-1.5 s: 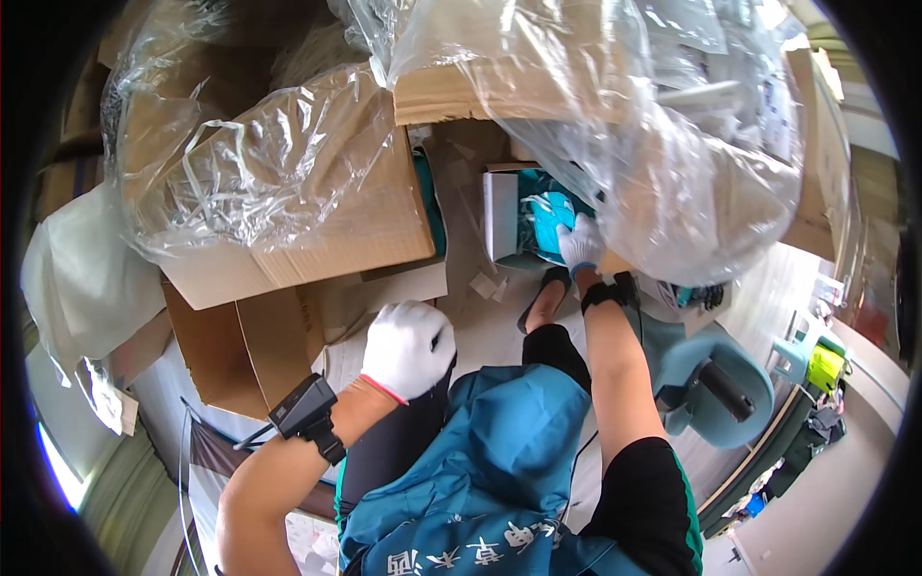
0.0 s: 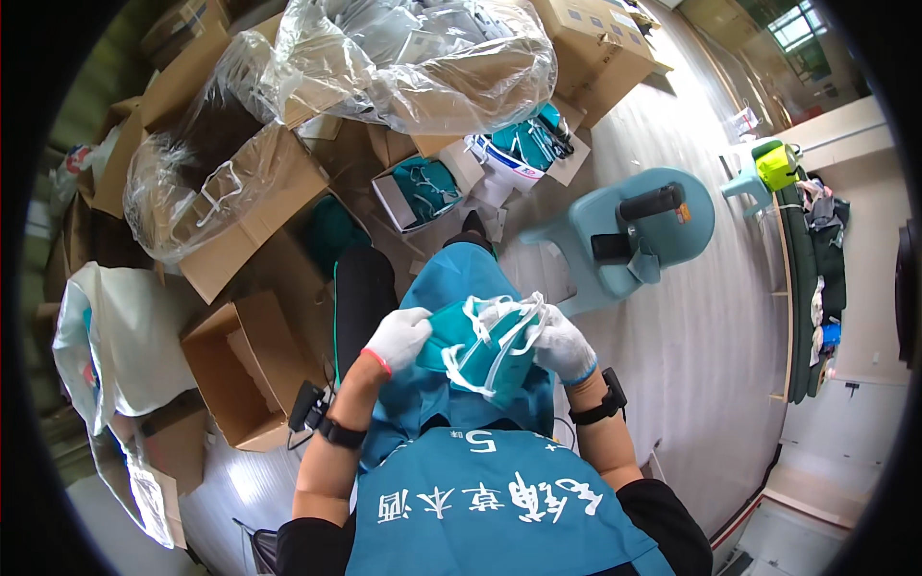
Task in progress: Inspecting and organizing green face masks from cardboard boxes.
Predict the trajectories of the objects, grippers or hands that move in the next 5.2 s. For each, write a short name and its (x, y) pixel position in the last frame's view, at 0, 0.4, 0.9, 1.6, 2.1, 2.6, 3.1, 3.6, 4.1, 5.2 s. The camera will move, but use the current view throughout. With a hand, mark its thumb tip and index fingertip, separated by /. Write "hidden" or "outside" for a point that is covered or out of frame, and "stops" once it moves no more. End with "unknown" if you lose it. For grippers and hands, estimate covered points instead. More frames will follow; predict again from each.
teal face mask: (464, 337) (426, 300) (397, 270) (388, 224) (454, 240) (474, 263) (422, 272) (525, 237) (486, 242) (445, 283)
small stack of teal face masks: (497, 353) (473, 364) (467, 380) (469, 353) stops
left hand: (428, 318)/(436, 320) (313, 269)/(328, 273) (388, 284)/(393, 272) (352, 250)/(369, 230) (386, 234)/(367, 204) (447, 281)/(445, 274) (392, 223)/(400, 220) (358, 186)/(378, 198) (483, 300)/(484, 273) (395, 252)/(400, 244)
right hand: (529, 334)/(503, 326) (473, 348)/(477, 331) (468, 367)/(463, 352) (518, 267)/(521, 246) (468, 268)/(470, 249) (456, 301)/(458, 256) (410, 307)/(413, 285) (498, 248)/(468, 251) (468, 284)/(469, 255) (412, 311)/(415, 311)

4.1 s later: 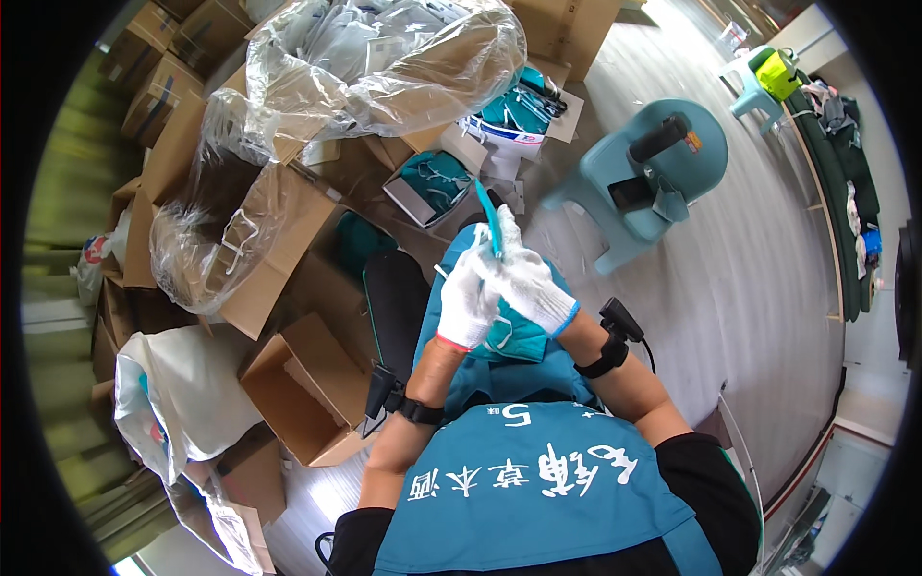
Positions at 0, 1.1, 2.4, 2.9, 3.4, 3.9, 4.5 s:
teal face mask: (490, 219) (467, 267) (512, 293) (440, 259) (430, 309) (464, 319) (437, 274)
white elastic mask straps: hidden hidden hidden hidden hidden (432, 320) (410, 297)
left hand: (501, 275)/(497, 249) (414, 249)/(416, 240) (411, 263)/(416, 258) (427, 269)/(426, 300) (394, 302)/(395, 303) (415, 300)/(411, 301) (393, 288)/(406, 313)
right hand: (485, 263)/(480, 234) (440, 301)/(444, 300) (477, 329)/(475, 327) (433, 290)/(436, 296) (414, 338)/(424, 347) (436, 354)/(445, 364) (422, 303)/(425, 316)

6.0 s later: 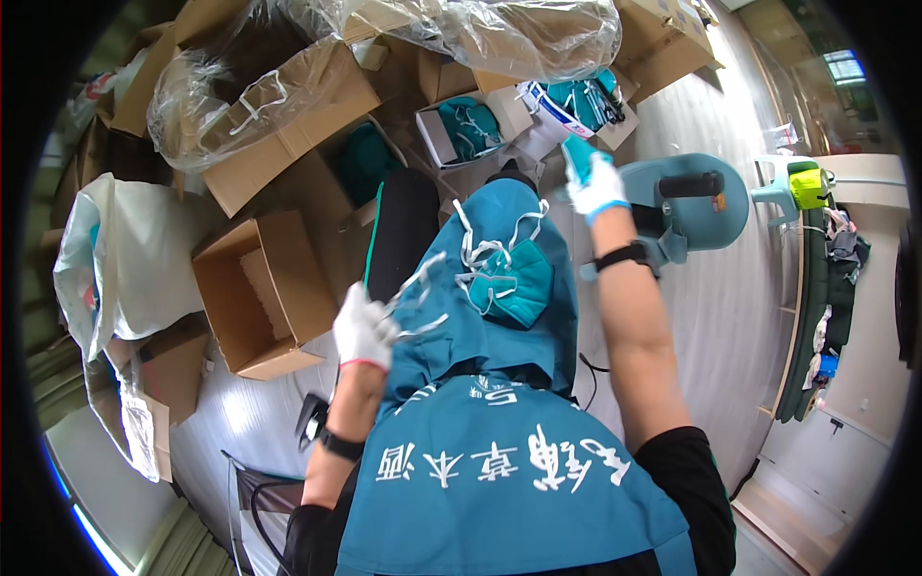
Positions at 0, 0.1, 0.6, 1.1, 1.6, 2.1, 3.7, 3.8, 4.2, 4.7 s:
teal face mask: (579, 157) (588, 146) (516, 164) (456, 217) (449, 201) (396, 140) hidden hidden hidden hidden
white elastic mask straps: (409, 302) (394, 307) (405, 252) (427, 267) (372, 267) (329, 267) (489, 188) (489, 191) (491, 201) (489, 214)
left hand: (353, 281)/(359, 307) (333, 286)/(339, 313) (405, 213)/(371, 163) (426, 185)/(437, 200) (390, 191)/(407, 202) (278, 251)/(296, 243) (452, 223)/(445, 213) (461, 227)/(452, 215) (467, 228)/(462, 220) (496, 236)/(472, 224)
right hand: (594, 142)/(578, 139) (613, 141)/(591, 132) (531, 177)/(508, 174) (492, 208)/(470, 237) (474, 203)/(469, 218) (416, 139)/(418, 163) (490, 197)/(471, 189) (495, 194)/(474, 188) (521, 182)/(496, 173) (516, 191)/(492, 184)

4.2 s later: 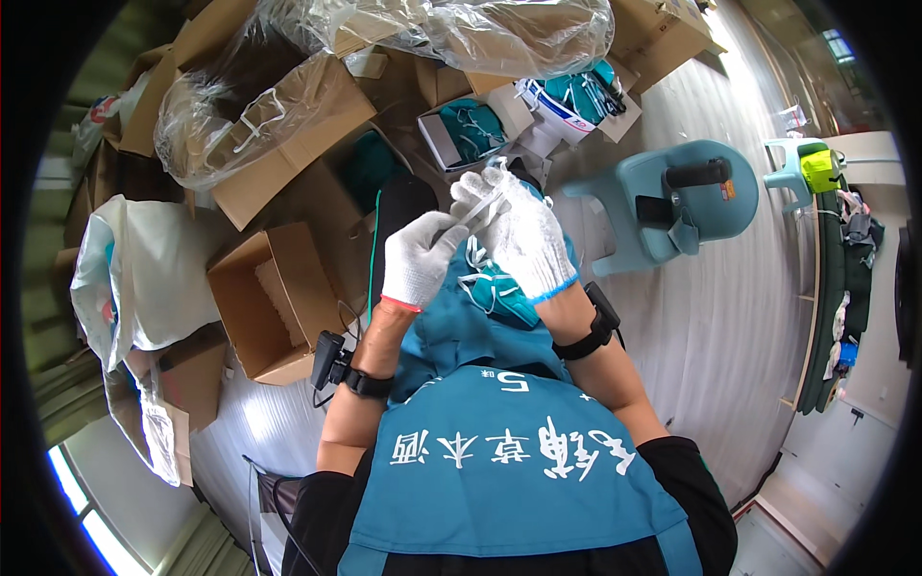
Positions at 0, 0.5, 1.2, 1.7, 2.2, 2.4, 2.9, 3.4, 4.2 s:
white elastic mask straps: (486, 202) (485, 214) (532, 184) (564, 212) (482, 351) (500, 350) (624, 219) (474, 202) (410, 213)
left hand: (463, 230)/(458, 223) (493, 237)/(470, 226) (513, 231)/(517, 260) (519, 306)/(505, 314) (496, 384)/(492, 386) (493, 389)/(487, 387) (270, 300)/(258, 293) (423, 260)/(414, 238) (396, 184)/(402, 190)
right hand: (514, 181)/(489, 173) (510, 190)/(487, 184) (530, 195)/(513, 190) (540, 262)/(528, 260) (508, 389)/(527, 368) (525, 376)/(548, 361) (626, 220)/(623, 241) (494, 209)/(455, 206) (500, 265)/(486, 245)

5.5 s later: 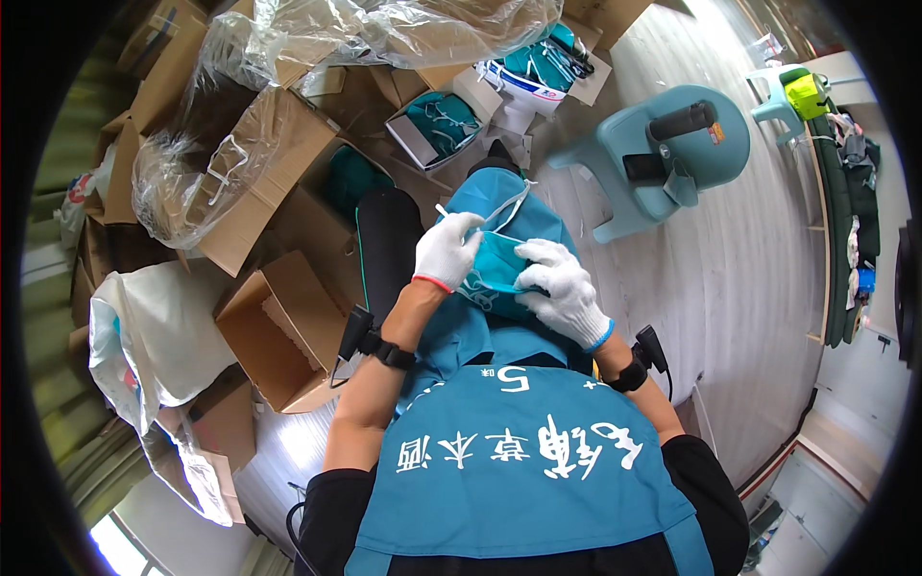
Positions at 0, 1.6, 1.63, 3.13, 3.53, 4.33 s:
small stack of teal face masks: (497, 265) (508, 214) (507, 206) (543, 226) (532, 219) (554, 320)
left hand: (481, 236)/(477, 225) (498, 212)/(499, 200) (495, 204)/(497, 197) (498, 182)/(489, 180) (474, 176)/(473, 174) (445, 193)/(442, 196)
right hand: (527, 295)/(526, 284) (569, 169)/(565, 123) (577, 159)/(569, 117) (508, 244)/(508, 239) (515, 250)/(514, 253) (583, 340)/(578, 357)

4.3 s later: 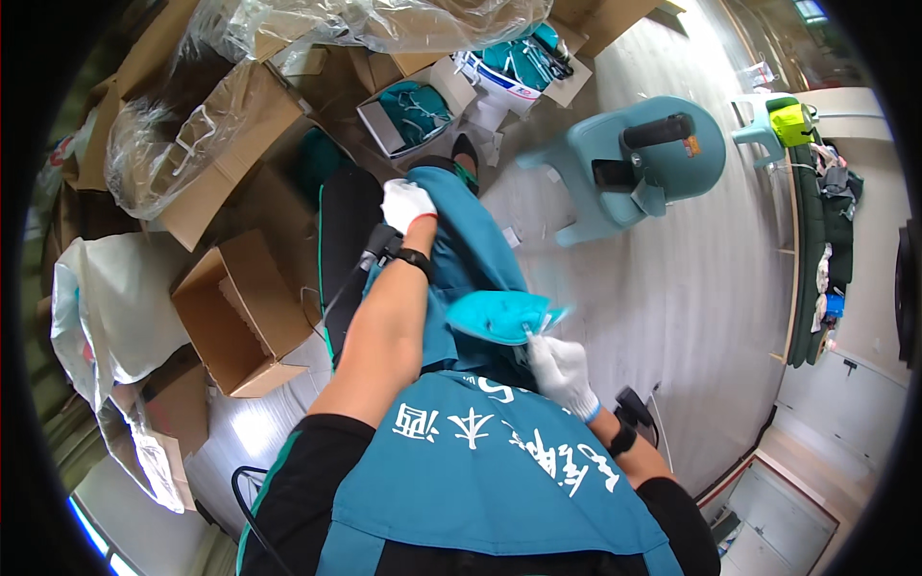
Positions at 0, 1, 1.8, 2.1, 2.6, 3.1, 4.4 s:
small stack of teal face masks: (501, 315) (489, 203) (455, 203) (468, 219) (450, 190) (450, 182) (467, 230)
left hand: (406, 182)/(404, 185) (476, 245)/(482, 236) (412, 202)/(412, 199) (440, 231)/(427, 244) (431, 207)/(436, 217) (422, 201)/(430, 224) (358, 151)/(360, 143)
right hand: (532, 339)/(527, 357) (513, 238)/(514, 221) (458, 263)/(448, 239) (455, 259)/(456, 247) (427, 291)/(433, 275) (481, 219)/(486, 209) (448, 251)/(439, 261)

